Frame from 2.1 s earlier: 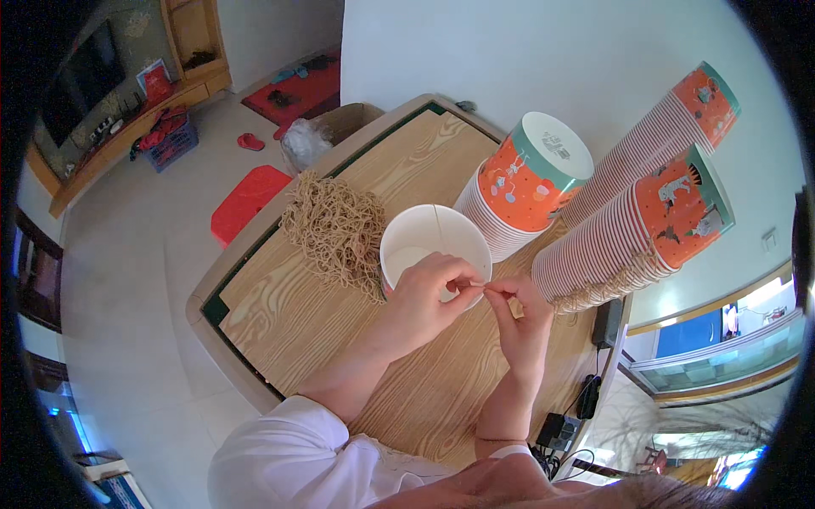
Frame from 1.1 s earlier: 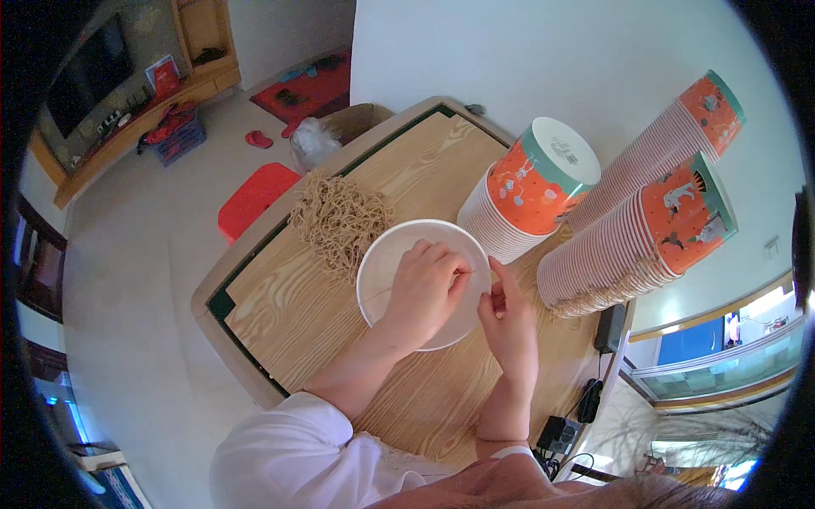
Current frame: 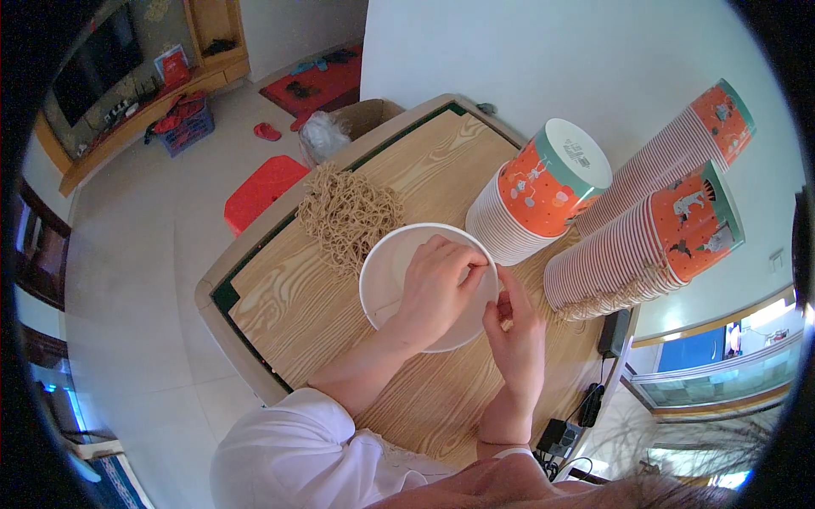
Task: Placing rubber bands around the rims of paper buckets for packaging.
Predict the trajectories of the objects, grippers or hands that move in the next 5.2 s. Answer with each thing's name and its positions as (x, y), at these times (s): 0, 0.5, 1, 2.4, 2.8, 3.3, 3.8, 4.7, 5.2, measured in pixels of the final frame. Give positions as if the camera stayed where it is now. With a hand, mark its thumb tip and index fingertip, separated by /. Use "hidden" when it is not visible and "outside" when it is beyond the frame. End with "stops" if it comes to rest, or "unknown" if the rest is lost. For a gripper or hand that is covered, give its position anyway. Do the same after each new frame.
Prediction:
orange paper bucket with white interior: (428, 286) (466, 272) (508, 307) (497, 306) (492, 300) (467, 350) (459, 380) (469, 366) (469, 366)
tan twine string: (391, 304) hidden hidden (505, 299) (505, 298) (495, 298) (485, 321) (484, 319) (486, 314)
left hand: (480, 270)/(478, 262) (482, 284)/(493, 272) (479, 296)/(489, 281) (489, 298)/(501, 288) (492, 299)/(506, 288) (484, 301)/(489, 284) (473, 330)/(468, 322) (480, 314)/(482, 321) (486, 306)/(485, 314)
right hand: (490, 307)/(499, 272) (493, 332)/(505, 291) (531, 413)/(530, 380) (507, 318)/(522, 290) (510, 307)/(519, 298) (517, 296)/(518, 293) (489, 305)/(487, 301) (497, 295)/(495, 288) (496, 287)/(486, 280)

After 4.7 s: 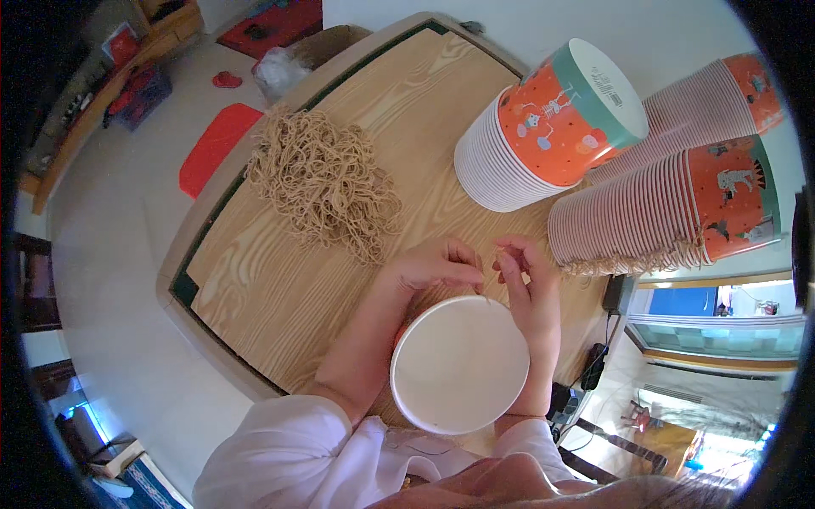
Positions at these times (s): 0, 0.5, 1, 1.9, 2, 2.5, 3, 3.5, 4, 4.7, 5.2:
orange paper bucket with white interior: (458, 364) (458, 364) (458, 364) (458, 364) (458, 364) (458, 364) (458, 364) (473, 353) (479, 365) (467, 355) (469, 356)
tan twine string: (483, 288) (484, 280) (488, 278) (491, 270) (491, 270) (490, 272) (491, 271) (490, 268) (500, 276) (502, 280) (492, 274)
left hand: (477, 280)/(479, 286) (485, 269)/(483, 277) (489, 268)/(491, 275) (489, 263)/(488, 271) (488, 263)/(489, 270) (488, 265)/(486, 270) (488, 265)/(487, 270) (471, 248)/(453, 263) (479, 283)/(480, 287) (490, 291)/(497, 288) (472, 263)/(492, 265)
right hand: (498, 259)/(496, 249) (497, 249)/(484, 238) (501, 262)/(499, 238) (507, 264)/(506, 252) (504, 264)/(505, 253) (509, 265)/(511, 253) (508, 265)/(510, 257) (512, 252)/(511, 255) (504, 248)/(508, 253) (501, 249)/(504, 254) (503, 257)/(504, 269)

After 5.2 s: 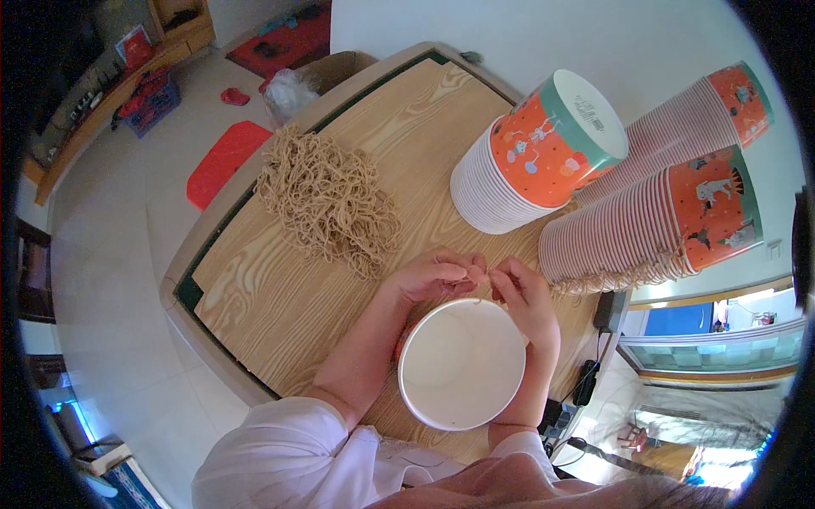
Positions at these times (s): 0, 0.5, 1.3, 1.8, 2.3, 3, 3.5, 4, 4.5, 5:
left hand: (463, 278)/(482, 280) (478, 280)/(483, 279) (468, 273)/(470, 271) (464, 284)/(465, 277) (470, 280)/(482, 266) (483, 274)/(484, 272) (479, 277)/(483, 272) (477, 277)/(480, 274) stops
right hand: (492, 273)/(493, 284) (494, 271)/(497, 281) (501, 281)/(497, 280) (497, 285)/(483, 287) (505, 282)/(490, 286) (487, 289)/(482, 275) (487, 284)/(490, 275) (489, 283)/(495, 274) stops

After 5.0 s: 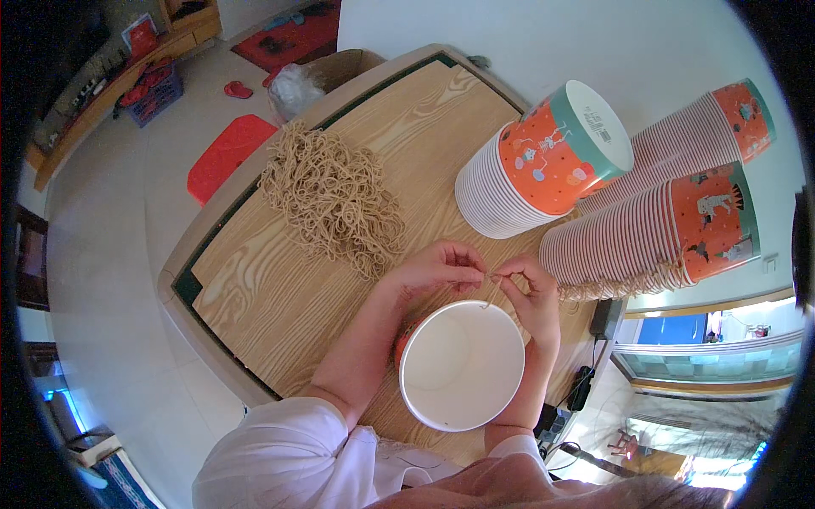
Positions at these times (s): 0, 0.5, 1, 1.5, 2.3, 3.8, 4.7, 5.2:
orange paper bucket with white interior: (460, 365) (460, 365) (460, 365) (460, 365) (460, 365) (460, 365) (460, 383) (486, 343)
tan twine string: (493, 285) (493, 284) (490, 281) (485, 283) (488, 310) (484, 313) (480, 320) (477, 327)
left hand: (480, 275)/(482, 273) (481, 279)/(483, 275) (484, 269)/(484, 265) (480, 264)/(480, 261) (476, 295)/(481, 283) (476, 300)/(479, 299) (471, 309)/(475, 306) (461, 246)/(473, 239)
right hand: (497, 283)/(500, 273) (493, 282)/(496, 268) (500, 269)/(484, 266) (504, 271)/(485, 275) (502, 306)/(487, 306) (505, 307)/(490, 303) (492, 335)/(488, 309) (537, 305)/(531, 288)

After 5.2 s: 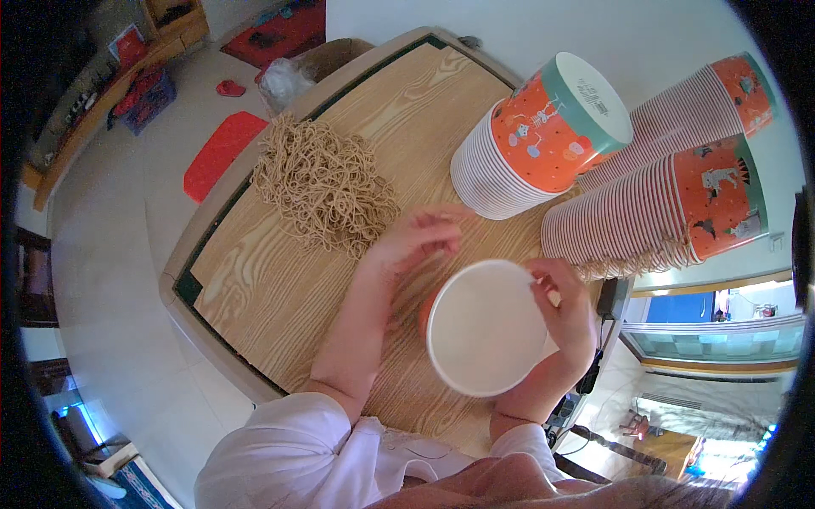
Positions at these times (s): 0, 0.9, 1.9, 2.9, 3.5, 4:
orange paper bucket with white interior: (485, 328) (475, 294) (474, 291) (474, 291) (446, 311) (446, 313)
tan twine string: (477, 312) (462, 334) (471, 337) (465, 345) (429, 355) (426, 356)
left hand: (456, 230)/(469, 221) (470, 294)/(464, 282) (488, 298)/(482, 290) (497, 303)/(493, 292) (462, 263)/(460, 254) (463, 257)/(460, 250)
right hand: (538, 287)/(531, 269) (539, 285)/(546, 270) (514, 302)/(521, 291) (513, 291)/(523, 279) (512, 289)/(516, 265) (510, 295)/(514, 272)

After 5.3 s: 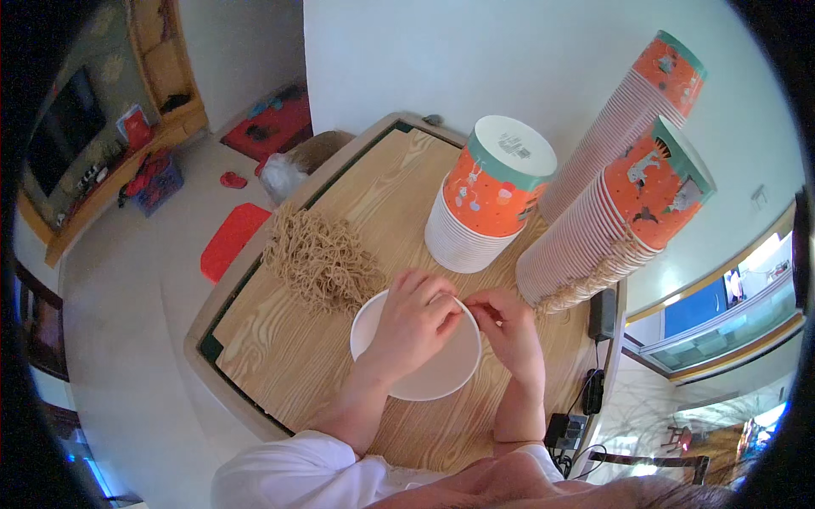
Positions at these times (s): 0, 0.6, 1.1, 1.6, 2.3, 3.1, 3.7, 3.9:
orange paper bucket with white interior: (416, 345) (408, 341) (439, 398) (442, 395) (442, 395) (436, 386) (439, 396) (441, 397)
tan twine string: (461, 303) (457, 305) (446, 338) (451, 380) (436, 383) (429, 381) (436, 384) (436, 384)
left hand: (455, 317)/(452, 313) (439, 308)/(435, 300) (438, 328)/(432, 321) (439, 326)/(437, 320) (437, 342)/(443, 339) (440, 333)/(455, 326) (436, 345)/(451, 338) (437, 347)/(443, 340)
right hand: (472, 312)/(471, 296) (472, 308)/(472, 304) (456, 328)/(458, 321) (462, 318)/(463, 316) (457, 316)/(460, 312) (463, 317)/(464, 312) (463, 319)/(458, 315) (459, 323)/(456, 317)

